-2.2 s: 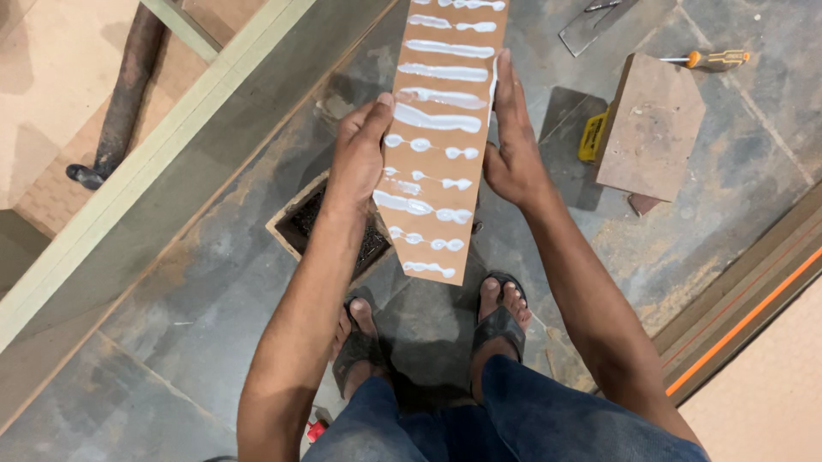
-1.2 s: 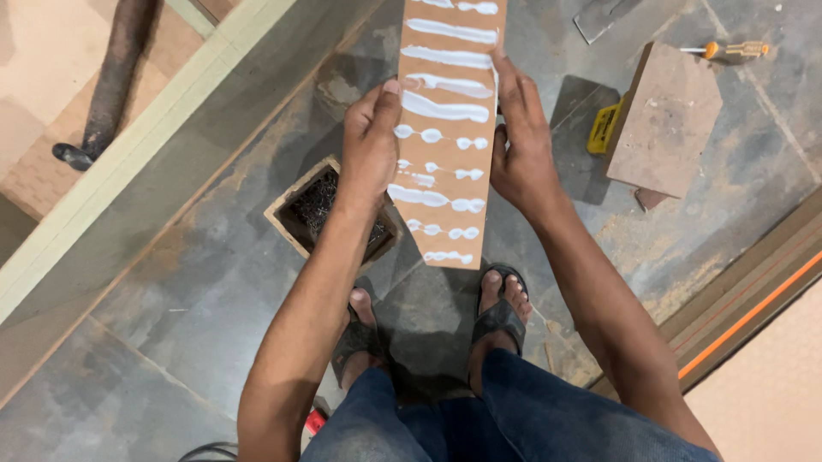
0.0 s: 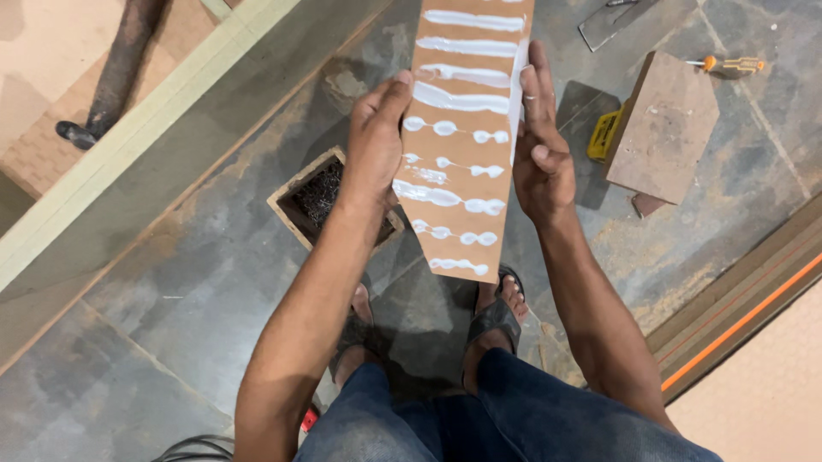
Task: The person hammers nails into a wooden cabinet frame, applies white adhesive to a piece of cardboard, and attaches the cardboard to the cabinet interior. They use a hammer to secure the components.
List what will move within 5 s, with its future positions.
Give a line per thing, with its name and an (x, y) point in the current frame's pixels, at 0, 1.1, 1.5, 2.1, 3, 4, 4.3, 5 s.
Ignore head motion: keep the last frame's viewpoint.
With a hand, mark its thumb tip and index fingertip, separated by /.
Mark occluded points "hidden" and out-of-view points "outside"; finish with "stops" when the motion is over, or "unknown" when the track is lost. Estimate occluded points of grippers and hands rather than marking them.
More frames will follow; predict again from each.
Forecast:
brown cardboard panel with glue on one side: (460, 103) (453, 109) (453, 106) (452, 103) (473, 86) (649, 13) outside hidden
left hand: (405, 75)/(436, 82) (398, 80)/(430, 93) (401, 79)/(431, 90) (397, 73)/(431, 79) (407, 75)/(438, 66) (485, 137)/(498, 88) (103, 3)/outside outside
right hand: (538, 150)/(523, 79) (527, 156)/(514, 117) (512, 124)/(517, 49) (539, 118)/(544, 40) (493, 136)/(568, 84) (650, 131)/outside outside unknown

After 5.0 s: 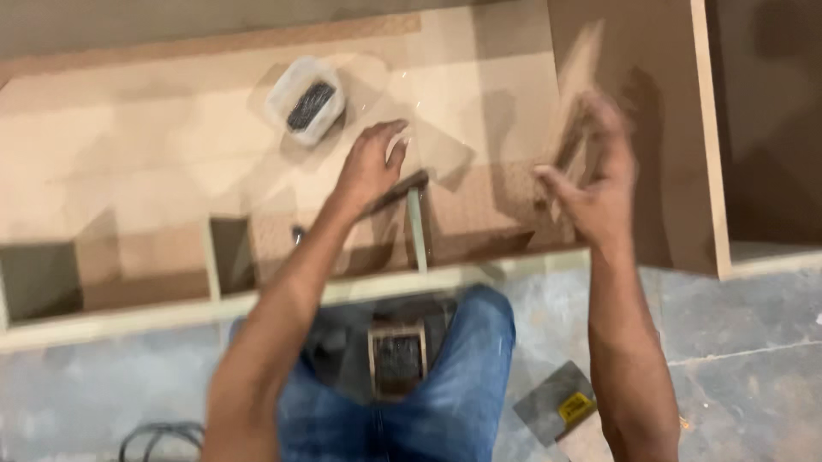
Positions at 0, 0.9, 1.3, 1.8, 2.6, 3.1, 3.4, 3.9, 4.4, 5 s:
brown cardboard panel with glue on one side: (573, 118) outside outside outside outside (493, 1) (495, 12) (494, 10) outside outside
left hand: (400, 143)/(403, 122) (415, 55)/(415, 25) (415, 52)/(414, 22) (416, 56)/(416, 26) (423, 62)/(419, 29) (431, 70)/(433, 32) (430, 68)/(432, 30) (443, 58)/(440, 28) (497, 43)/(506, 19) (518, 37)/(527, 11)
right hand: (528, 171)/(584, 101) (465, 59)/(460, 22) (468, 61)/(455, 24) (472, 61)/(458, 33) (465, 47)/(441, 30) (511, 39)/(536, 7) (510, 46)/(542, 13) (496, 56)/(538, 10) (511, 52)/(540, 20) (530, 60)/(551, 42)

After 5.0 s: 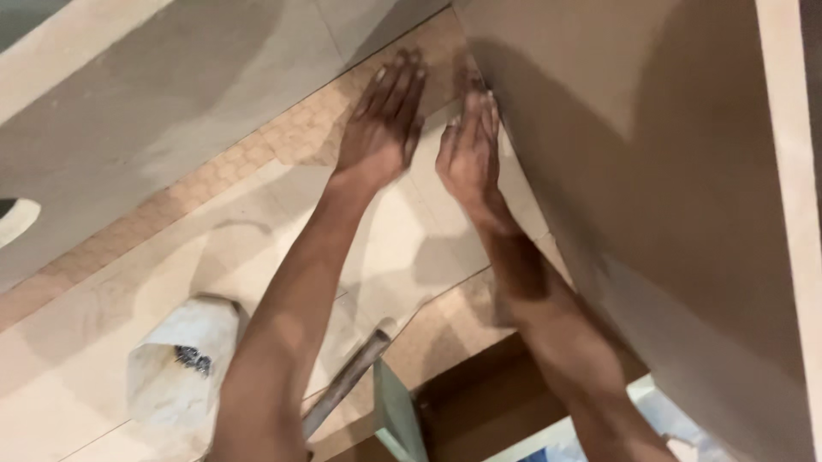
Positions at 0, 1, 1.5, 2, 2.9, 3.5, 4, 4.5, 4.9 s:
brown cardboard panel with glue on one side: (383, 96) (414, 87) (381, 107) stops
left hand: (423, 110)/(421, 63) (446, 117)/(454, 71) (353, 164)/(315, 126) (339, 163)/(295, 131) (454, 85)/(445, 29) (445, 112)/(449, 61) (351, 190)/(336, 149) (329, 168)/(296, 138) (314, 149)/(287, 123)
right hand: (454, 119)/(475, 81) (464, 125)/(485, 80) (465, 128)/(480, 75) (458, 127)/(480, 76) (457, 126)/(477, 76) (467, 126)/(488, 71) stops

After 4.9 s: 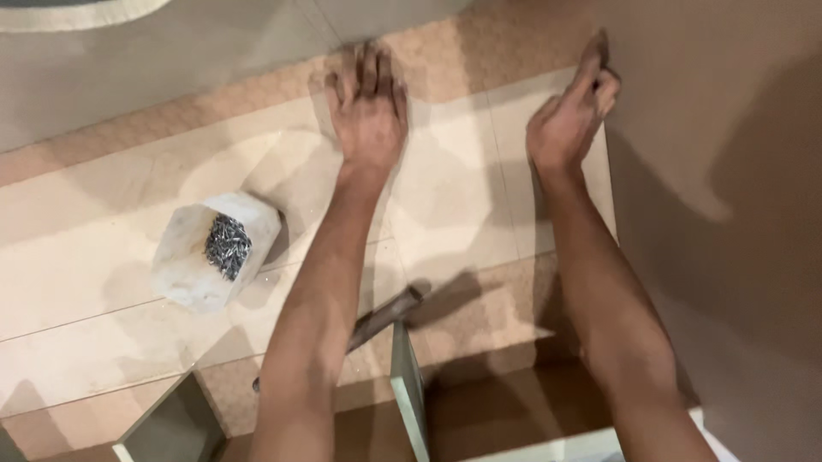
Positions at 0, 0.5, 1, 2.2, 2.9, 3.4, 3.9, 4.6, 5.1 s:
left hand: (395, 86)/(377, 54) (438, 100)/(444, 57) (439, 92)/(439, 59) (433, 100)/(442, 81) (440, 97)/(442, 79) (443, 100)/(445, 80) (440, 94)/(444, 83) unknown
right hand: (556, 107)/(590, 50) (555, 107)/(591, 46) (517, 128)/(555, 88) (512, 125)/(548, 83) (501, 122)/(543, 75) (496, 124)/(545, 76) (498, 121)/(546, 77) (512, 129)/(558, 79) (515, 126)/(559, 78)

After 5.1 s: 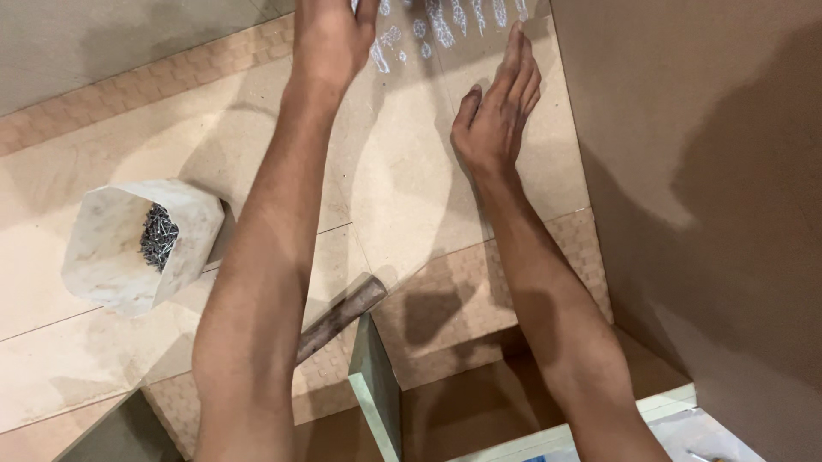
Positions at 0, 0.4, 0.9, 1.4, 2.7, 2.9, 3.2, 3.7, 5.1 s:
brown cardboard panel with glue on one side: hidden (433, 21) (439, 7) (427, 11) (410, 31) stops
ball-peen hammer: (313, 339) (313, 339) (313, 339) (313, 339) (313, 339) (313, 339) (313, 339) (293, 355) hidden
left hand: (371, 1)/(366, 1) (399, 62)/(396, 25) (400, 60)/(398, 16) (403, 63)/(390, 16) (350, 96)/(330, 54) (358, 71)/(335, 27) (265, 250)/(254, 241) outside unknown
right hand: (479, 93)/(520, 30) (479, 94)/(521, 30) (481, 54)/outside (476, 7)/outside (499, 69)/(530, 21) (512, 55)/outside (345, 270)/(339, 248) (286, 368)/(270, 353) unknown

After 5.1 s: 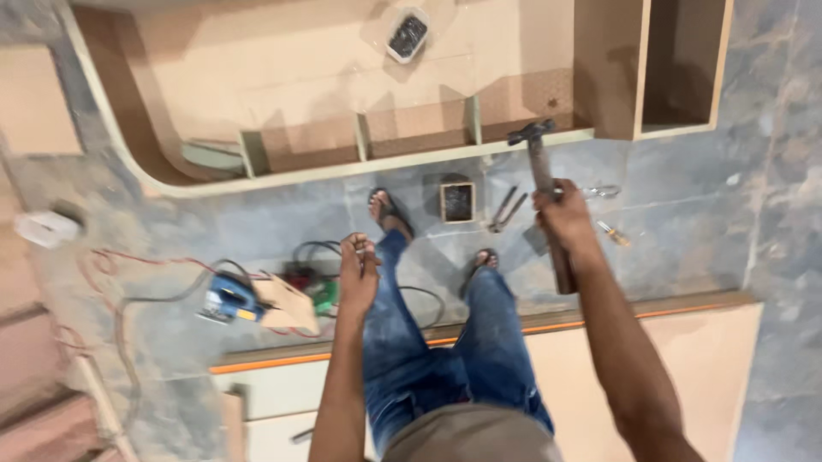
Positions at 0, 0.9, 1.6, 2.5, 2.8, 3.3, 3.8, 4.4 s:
ball-peen hammer: (547, 199) (501, 91) (468, 86) (413, 234) (419, 228) (423, 201) (487, 71) (494, 61)
white plastic nail container: (407, 36) (407, 36) (416, 35) (410, 196) (410, 187) stops
wooden nail box: (457, 201) (457, 201) (457, 201) (457, 201) (456, 202) (516, 155) (466, 3) (445, 21)
left hand: (369, 245)/(367, 238) (400, 16)/(404, 10) (410, 12)/(415, 12) (413, 207)/(412, 210) (434, 207)/(435, 205) (475, 165)/(472, 163) (440, 28)/(442, 27) (439, 17)/(442, 18)
right hand: (535, 196)/(543, 188) (502, 73)/(504, 72) (465, 75)/(475, 80) (415, 224)/(415, 227) (418, 216)/(413, 215) (450, 199)/(453, 208) (490, 56)/(501, 64) (497, 46)/(507, 52)

